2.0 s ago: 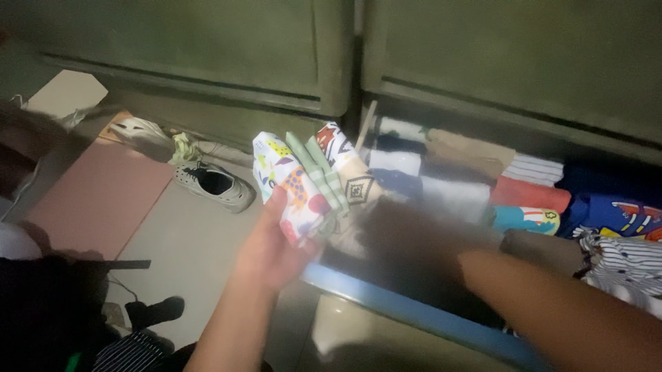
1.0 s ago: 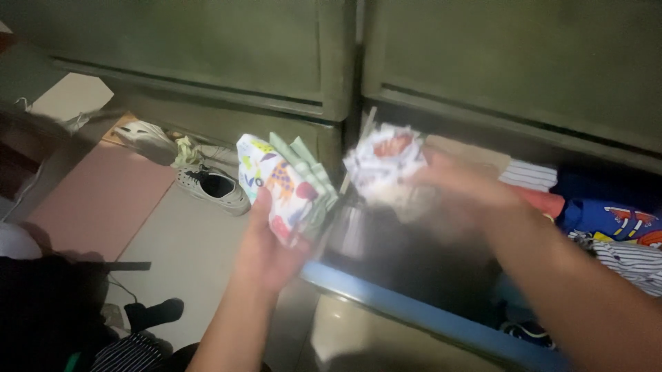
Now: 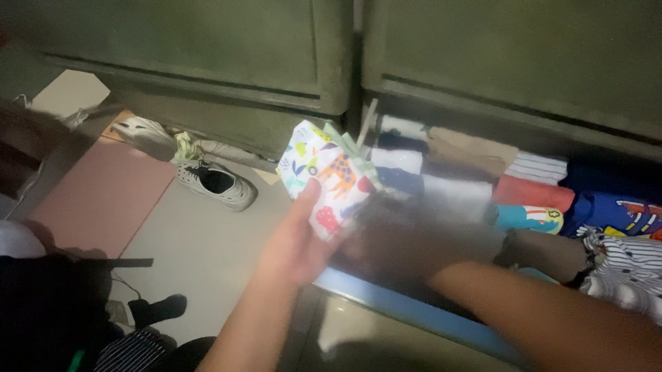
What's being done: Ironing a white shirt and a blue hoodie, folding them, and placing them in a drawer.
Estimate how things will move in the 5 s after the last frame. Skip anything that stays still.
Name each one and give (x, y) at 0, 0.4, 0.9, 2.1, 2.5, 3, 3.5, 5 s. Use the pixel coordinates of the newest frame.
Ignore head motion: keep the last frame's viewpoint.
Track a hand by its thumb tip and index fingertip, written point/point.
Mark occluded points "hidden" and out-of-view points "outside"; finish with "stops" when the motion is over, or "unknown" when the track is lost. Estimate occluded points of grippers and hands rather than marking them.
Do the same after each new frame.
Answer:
folded animal-print and green clothes: (328, 179) (330, 180) (348, 186) (371, 233) (381, 232) (379, 233) (375, 222) (390, 237)
left hand: (312, 182)/(340, 176) (316, 181)/(338, 173) (351, 194)/(335, 167) (355, 251)/(350, 233) (349, 247)/(358, 227) (353, 262)/(353, 241) (374, 269)/(364, 254) (383, 274)/(394, 207)
right hand: (391, 186)/(385, 194) (384, 176)/(378, 192) (382, 175)/(374, 162) (383, 263)/(375, 237) (364, 268)/(369, 238) (394, 231)/(391, 223) (388, 220)/(384, 210) (412, 231)/(410, 195)

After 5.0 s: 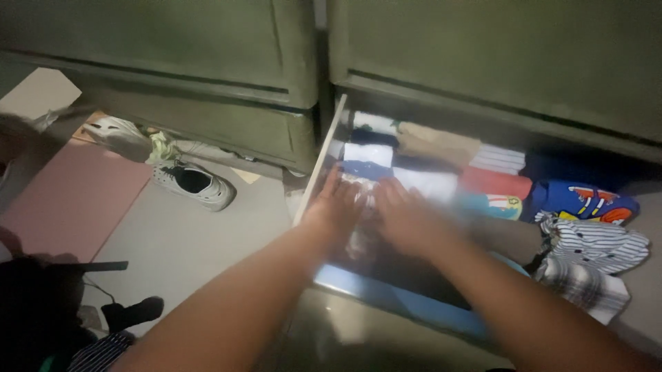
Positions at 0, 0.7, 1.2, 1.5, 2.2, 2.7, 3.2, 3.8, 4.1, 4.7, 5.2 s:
left hand: (355, 261)/(366, 198) (38, 219)/(35, 147) unknown
right hand: (383, 221)/(381, 187) (113, 161)/(109, 100) outside unknown

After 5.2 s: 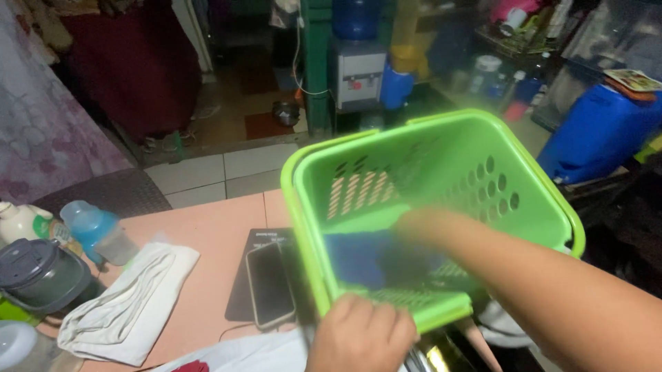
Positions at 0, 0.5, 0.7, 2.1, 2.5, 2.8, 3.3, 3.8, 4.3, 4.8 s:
green plastic laundry basket: (424, 217) (435, 229) (434, 222) (403, 198) stops
blue hoodie: (378, 258) (373, 258) (377, 259) outside outside outside outside outside outside outside
folded red dotted cloth: (191, 368) (191, 368) (191, 368) (191, 368) (191, 368) outside outside outside outside outside
left hand: (407, 328)/(391, 325) (385, 320)/(377, 333) (392, 320)/(384, 311) outside outside outside outside outside outside outside
right hand: (400, 235)/(390, 231) (356, 286)/(338, 267) (346, 255)/(358, 247) outside (318, 359)/(304, 346) outside outside outside outside (431, 344)/(423, 311)

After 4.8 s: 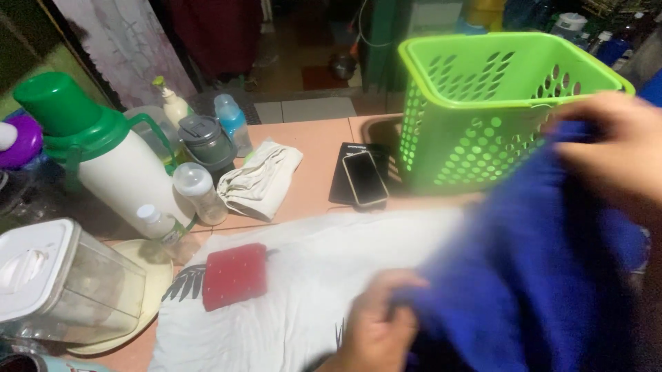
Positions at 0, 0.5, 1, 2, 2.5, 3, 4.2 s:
blue hoodie: (528, 279) (388, 291) (378, 297) (367, 297) (371, 290) (364, 290) (364, 290)
black clothes iron: (528, 232) (528, 232) (528, 232) (528, 232) (528, 232) (526, 228) (360, 242)
left hand: (401, 310)/(414, 288) (307, 334)/(301, 311) (279, 314)/(286, 313) (359, 231)/(349, 225) (346, 209)/(335, 212) (351, 231)/(346, 216) (334, 304)/(301, 264)
right hand: (552, 157)/(549, 135) (369, 294)/(386, 277) (323, 229)/(318, 205) (446, 262)/(460, 265) (451, 248)/(464, 257) (492, 220)/(521, 202) (334, 245)/(351, 230)

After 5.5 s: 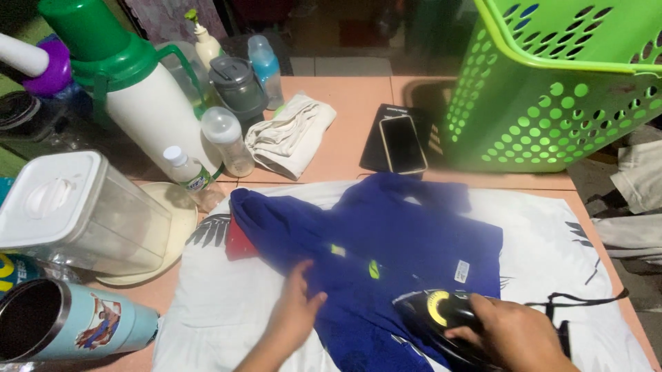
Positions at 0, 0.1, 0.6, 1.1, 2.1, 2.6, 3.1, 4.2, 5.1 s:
blue hoodie: (381, 263) (381, 263) (381, 263) (381, 263) (381, 263) (380, 277) (383, 275) (368, 269) (373, 269)
black clothes iron: (460, 325) (455, 323) (398, 297) (541, 314) (559, 286) (559, 286) (559, 286) (559, 286) (407, 299)
left hand: (325, 297)/(306, 262) (320, 294)/(304, 261) (309, 294)/(297, 263) (308, 297)/(300, 265) (301, 320)/(326, 302) (315, 354)/(354, 331) (326, 313)/(351, 301) (325, 332)/(315, 330) (327, 316)/(318, 324)
right hand: (449, 336)/(474, 308) (435, 331)/(458, 295) (380, 302)/(399, 272) (525, 287)/(568, 295) outside/(450, 336) outside/(439, 361) outside/(439, 355) (385, 255)/(397, 220) (383, 301)/(409, 271)

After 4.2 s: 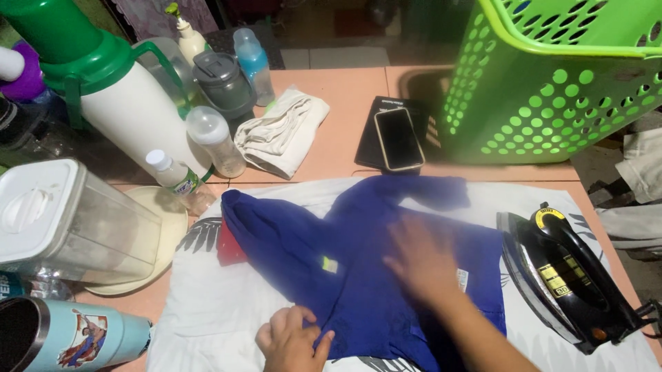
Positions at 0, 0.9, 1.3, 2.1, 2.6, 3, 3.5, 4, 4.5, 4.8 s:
blue hoodie: (372, 269) (377, 268) (377, 268) (377, 268) (377, 268) (377, 268) (377, 268) (388, 267) (390, 266) (402, 266)
black clothes iron: (564, 277) (414, 300) (413, 254) (421, 268) (478, 274) (573, 288) (582, 286) (579, 283) stops
left hand: (329, 338)/(318, 336) (330, 322)/(322, 329) (327, 329)/(319, 331) (320, 346)/(311, 345) (324, 340)/(320, 310) (405, 297)/(397, 256) (405, 221)/(397, 192) (400, 191)/(385, 185) (418, 185)/(407, 174) (392, 212)/(403, 198)
right hand: (390, 256)/(401, 219) (389, 307)/(416, 274) (376, 257)/(400, 243) (383, 274)/(401, 256) (445, 259)/(466, 236) (553, 249)/(604, 263) (566, 241)/(611, 258) stops

